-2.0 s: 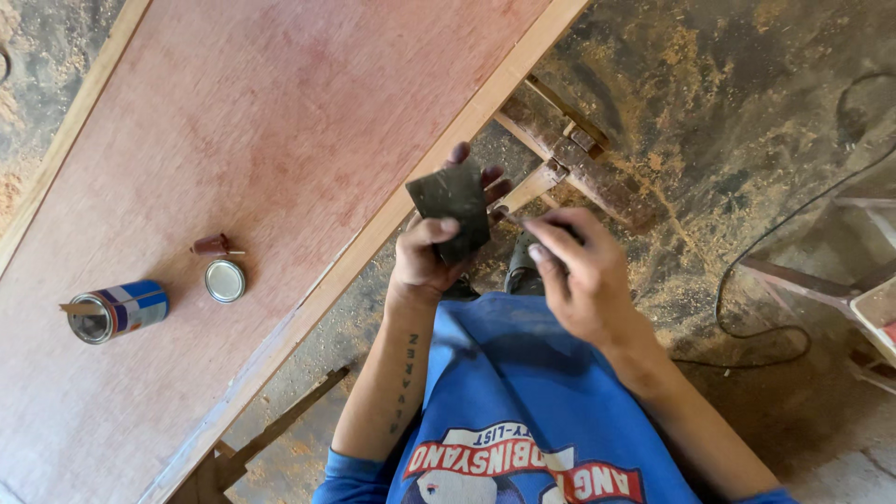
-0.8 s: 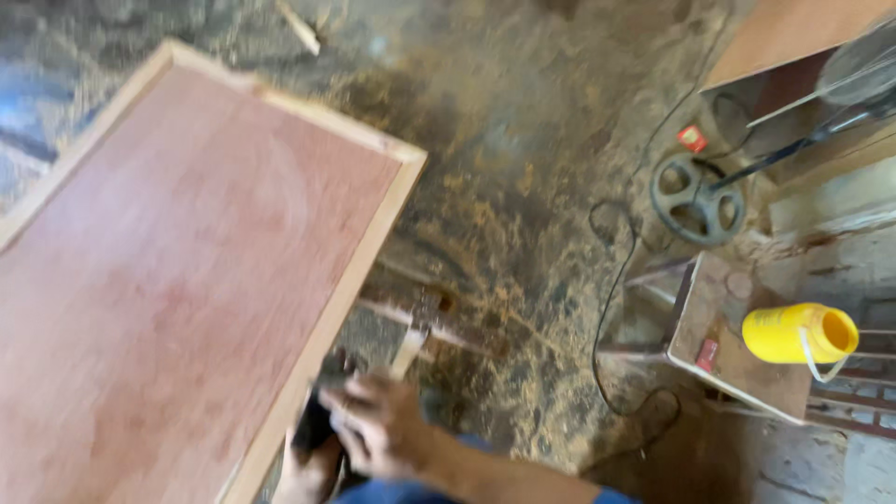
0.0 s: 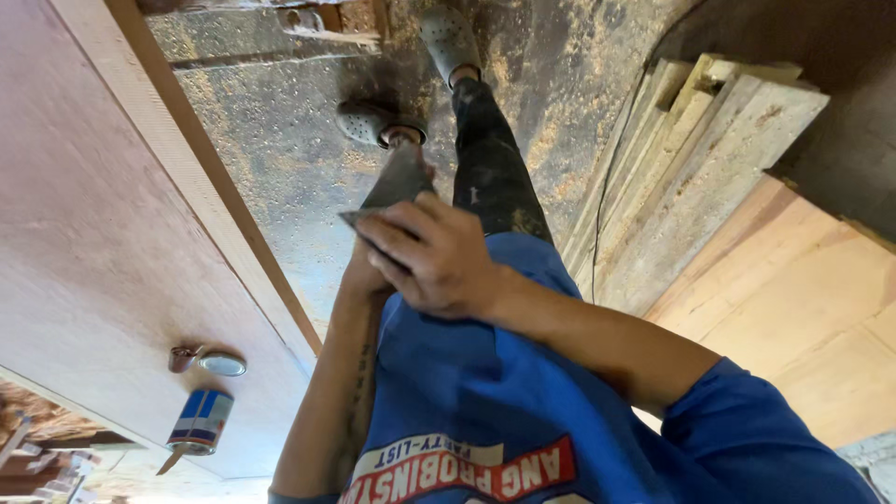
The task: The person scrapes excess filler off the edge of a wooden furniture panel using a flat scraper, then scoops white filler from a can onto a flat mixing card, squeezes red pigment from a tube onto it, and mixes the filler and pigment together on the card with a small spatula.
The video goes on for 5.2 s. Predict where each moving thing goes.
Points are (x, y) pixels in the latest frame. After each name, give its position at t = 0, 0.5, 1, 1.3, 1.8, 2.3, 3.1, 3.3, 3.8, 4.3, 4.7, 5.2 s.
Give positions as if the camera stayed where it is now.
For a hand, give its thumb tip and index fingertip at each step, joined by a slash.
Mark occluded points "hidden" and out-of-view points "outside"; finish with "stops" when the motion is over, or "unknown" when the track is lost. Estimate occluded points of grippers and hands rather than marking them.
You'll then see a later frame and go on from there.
large dark metal scraper: (375, 232) (404, 144) (361, 128) (331, 158) (267, 60) (264, 50) outside (333, 228) (305, 444) (313, 460) (341, 414) (315, 349)
small dark metal scraper: (403, 182) (382, 179) (374, 203) (375, 145) (376, 54) (374, 43) (142, 178) (238, 189) (266, 330) (290, 404) (330, 403) (351, 382)
left hand: (419, 214)/(421, 176) (420, 200)/(408, 140) (378, 209)/(412, 131) (363, 235)/(375, 104) (317, 73)/outside (295, 83)/outside (232, 206)/(113, 76) (304, 217)/(216, 127) (338, 355)/(243, 312) (336, 404)/(252, 406) (356, 398)/(295, 397) (349, 394)/(334, 381)
right hand: (371, 236)/(358, 204) (400, 180)/(390, 139) (375, 187)/(359, 151) (405, 221)/(384, 178) (460, 21)/(481, 1) (419, 69)/(436, 75) outside (368, 223)/(359, 212) (333, 420)/(278, 468) (326, 449)/(294, 468) (328, 405)/(304, 415) (314, 352)/(303, 344)

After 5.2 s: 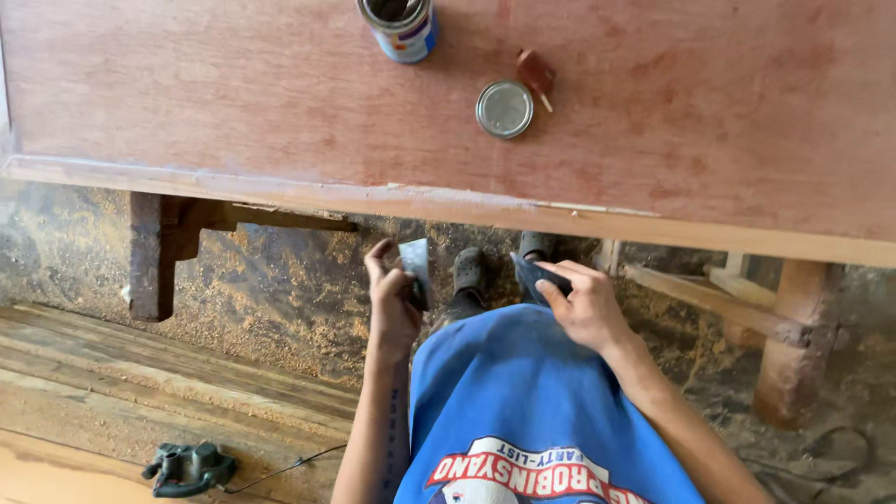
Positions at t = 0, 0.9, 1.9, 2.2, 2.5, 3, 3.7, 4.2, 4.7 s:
large dark metal scraper: (538, 277) (471, 188) (349, 205) (341, 192) (368, 149) (364, 183) (448, 222) (421, 258) (405, 207)
small dark metal scraper: (414, 270) (453, 217) (371, 230) (359, 218) (351, 234) (365, 241) (344, 241) (310, 237) (247, 245)
left hand: (407, 270)/(395, 234) (490, 220)/(464, 142) (391, 236)/(352, 189) (383, 233)/(348, 181) (366, 249)/(331, 188) (376, 254)/(369, 218) (392, 290)/(342, 212) (354, 279)/(291, 200) (281, 240)/(241, 210)
right hand: (539, 279)/(538, 260) (485, 218)/(464, 182) (371, 224)/(340, 217) (350, 206)/(331, 195) (372, 159)/(352, 143) (361, 157)/(378, 155) (432, 208)/(432, 182) (403, 260)/(387, 221) (413, 205)/(411, 185)

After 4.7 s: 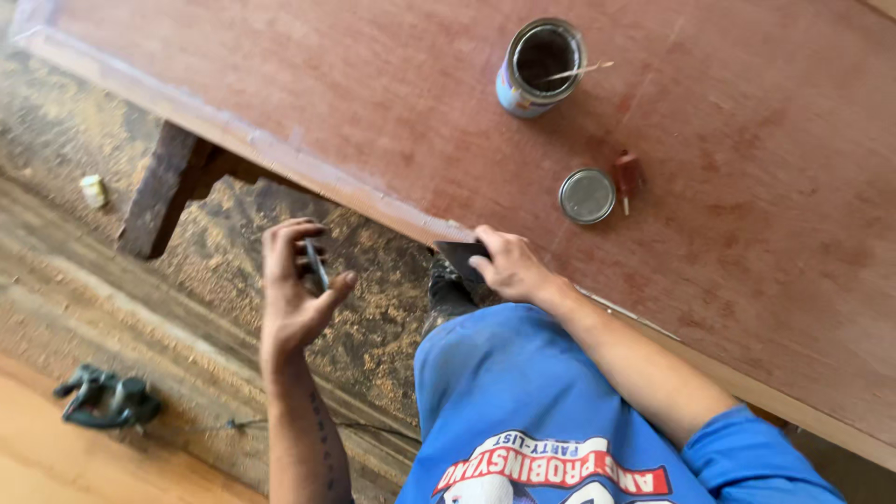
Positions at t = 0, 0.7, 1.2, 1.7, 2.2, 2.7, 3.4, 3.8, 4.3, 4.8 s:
large dark metal scraper: (463, 259) (736, 346) (707, 270) (632, 260) (819, 385) (782, 399) (735, 417) outside hidden hidden
small dark metal scraper: (315, 266) (506, 92) hidden hidden hidden (664, 267) (636, 256) (694, 274) hidden hidden
blue filler can: (539, 67) (550, 77) (528, 199) (520, 219) (674, 277) (746, 278) (746, 278) (754, 279) (740, 280) (778, 278)
round metal can lid: (587, 196) (587, 196) (587, 196) (582, 213) (812, 328) (845, 344) stops
red pigment tube: (629, 176) (629, 176) (629, 176) (620, 187) (874, 333) hidden hidden outside stops
wooden stirring stick: (578, 71) (590, 86) (551, 197) (555, 218) (715, 288) (776, 307) (776, 307) (776, 307) (806, 313) (845, 305)
left hand: (354, 275)/(317, 224) (520, 138)/(543, 24) (521, 227)/(482, 164) (513, 251)/(496, 193) (649, 304)/(655, 241) (660, 294)/(707, 226) (640, 286)/(681, 211) (698, 312)/(736, 229) (691, 309)/(719, 235) (727, 310)/(755, 234)
right hand: (472, 260)/(477, 241) (737, 342)/(740, 334) (609, 237)/(651, 171) (572, 252)/(587, 186) (762, 344)/(845, 312) (532, 352)/(557, 313) (724, 383)/(717, 385) (755, 335)/(797, 307) (802, 329)/(811, 326) (839, 338)/(847, 324)

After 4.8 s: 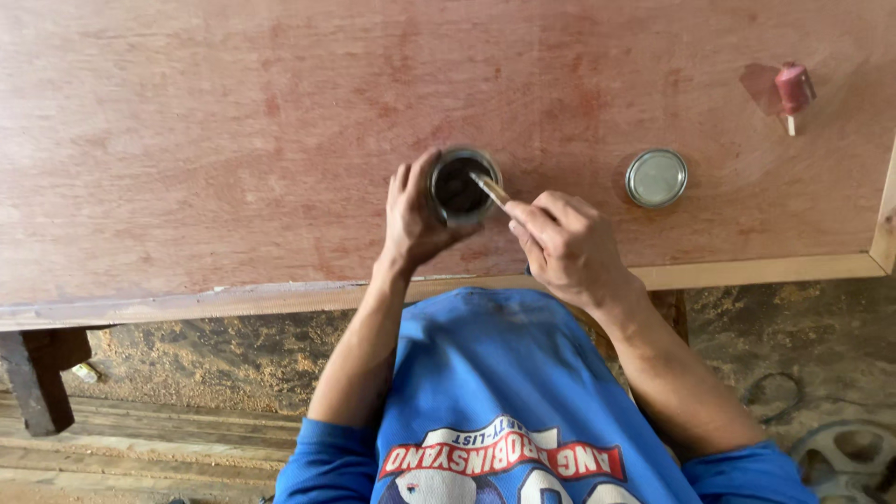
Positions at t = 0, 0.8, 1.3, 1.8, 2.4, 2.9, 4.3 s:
blue filler can: (463, 185) (481, 168) (450, 186) (449, 186) (455, 192) (461, 208) (473, 211)
wooden stirring stick: (491, 190) (497, 170) (461, 186) (470, 181) (467, 196) (467, 212) (479, 219)
left hand: (477, 228)/(437, 150) (475, 214)/(467, 123) (432, 219)/(445, 140) (431, 227)/(427, 135) (444, 231)/(454, 150) (434, 244)/(469, 168) (460, 247)/(458, 170)
right hand: (514, 222)/(510, 205) (515, 182)/(507, 176) (481, 200)/(467, 189) (495, 200)/(476, 184) (479, 199)/(463, 202) (488, 217)/(472, 215) (503, 218)/(493, 219)

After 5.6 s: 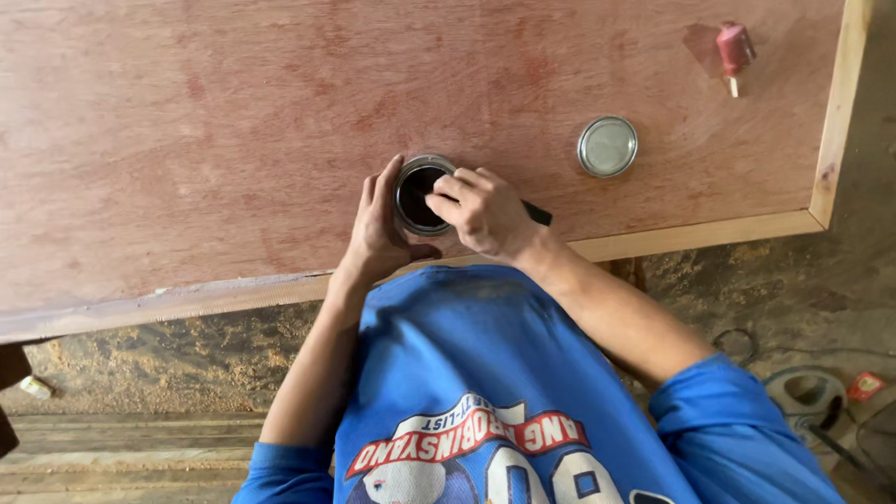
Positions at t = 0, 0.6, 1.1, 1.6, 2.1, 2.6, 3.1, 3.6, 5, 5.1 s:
large dark metal scraper: (529, 218) (529, 218) (529, 218) (529, 218) (529, 218) (521, 247) (543, 255) (623, 250) (595, 306) (502, 308)
small dark metal scraper: hidden hidden hidden hidden hidden (353, 205) (321, 259) (420, 271) (360, 144) (360, 144)
blue filler can: (427, 195) (452, 182) (477, 185) (482, 190) (471, 183) (440, 185) stops
wooden stirring stick: hidden (464, 190) (478, 186) (492, 182) (506, 179) (455, 164) stops
left hand: (438, 254)/(398, 158) (445, 224)/(435, 140) (453, 219)/(485, 141) (453, 220)/(493, 154) (451, 217)/(462, 138) (345, 210)/(339, 156) (319, 233)/(305, 207) (420, 248)/(416, 239) (441, 298)/(450, 268) (470, 311)/(476, 285)
right hand: (444, 202)/(429, 194) (491, 196)/(475, 190) (509, 185)/(497, 179) (528, 199)/(508, 189) (514, 192)/(516, 149) (517, 278)/(525, 230) (563, 248)/(573, 257) (631, 244)/(623, 254) (558, 291)/(555, 273) (502, 304)/(497, 286)

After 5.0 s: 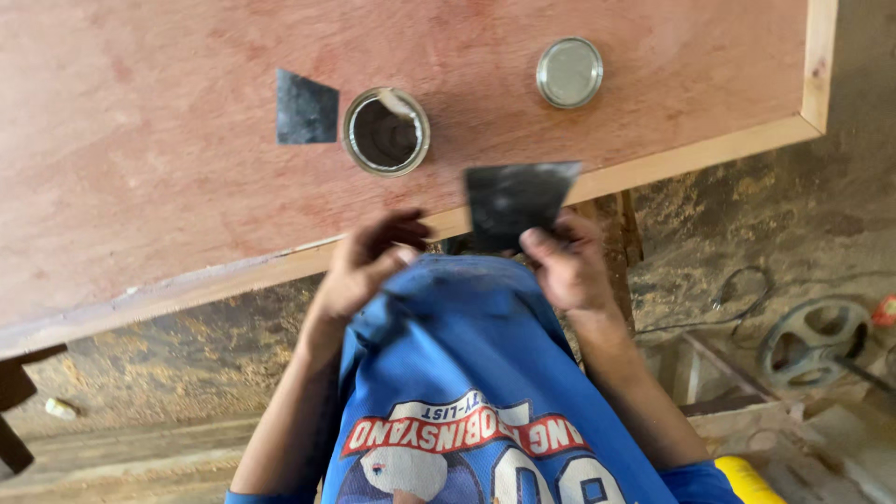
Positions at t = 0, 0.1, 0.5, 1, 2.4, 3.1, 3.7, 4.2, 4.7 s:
large dark metal scraper: (518, 204) (439, 220) (247, 149) (310, 54) (405, 50) (327, 42) (323, 104) (332, 130) (316, 148)
wooden stirring stick: (396, 105) (396, 105) (396, 105) (417, 109) (454, 163) (486, 140) (498, 97) (470, 112) (439, 141)
left hand: (407, 255)/(415, 224) (437, 264)/(442, 236) (277, 172)/(278, 159) (353, 52)/(364, 43) (408, 63)/(422, 66) (341, 44)/(362, 32) (330, 122)/(328, 104) (313, 118)/(313, 86) (333, 138)/(335, 107)
right hand: (527, 231)/(522, 212) (469, 251)/(462, 234) (422, 116)/(431, 63) (431, 113)/(435, 103) (465, 158)/(460, 173) (529, 145)/(520, 147) (581, 103)/(563, 117) (540, 120)/(538, 97) (509, 156)/(486, 133)

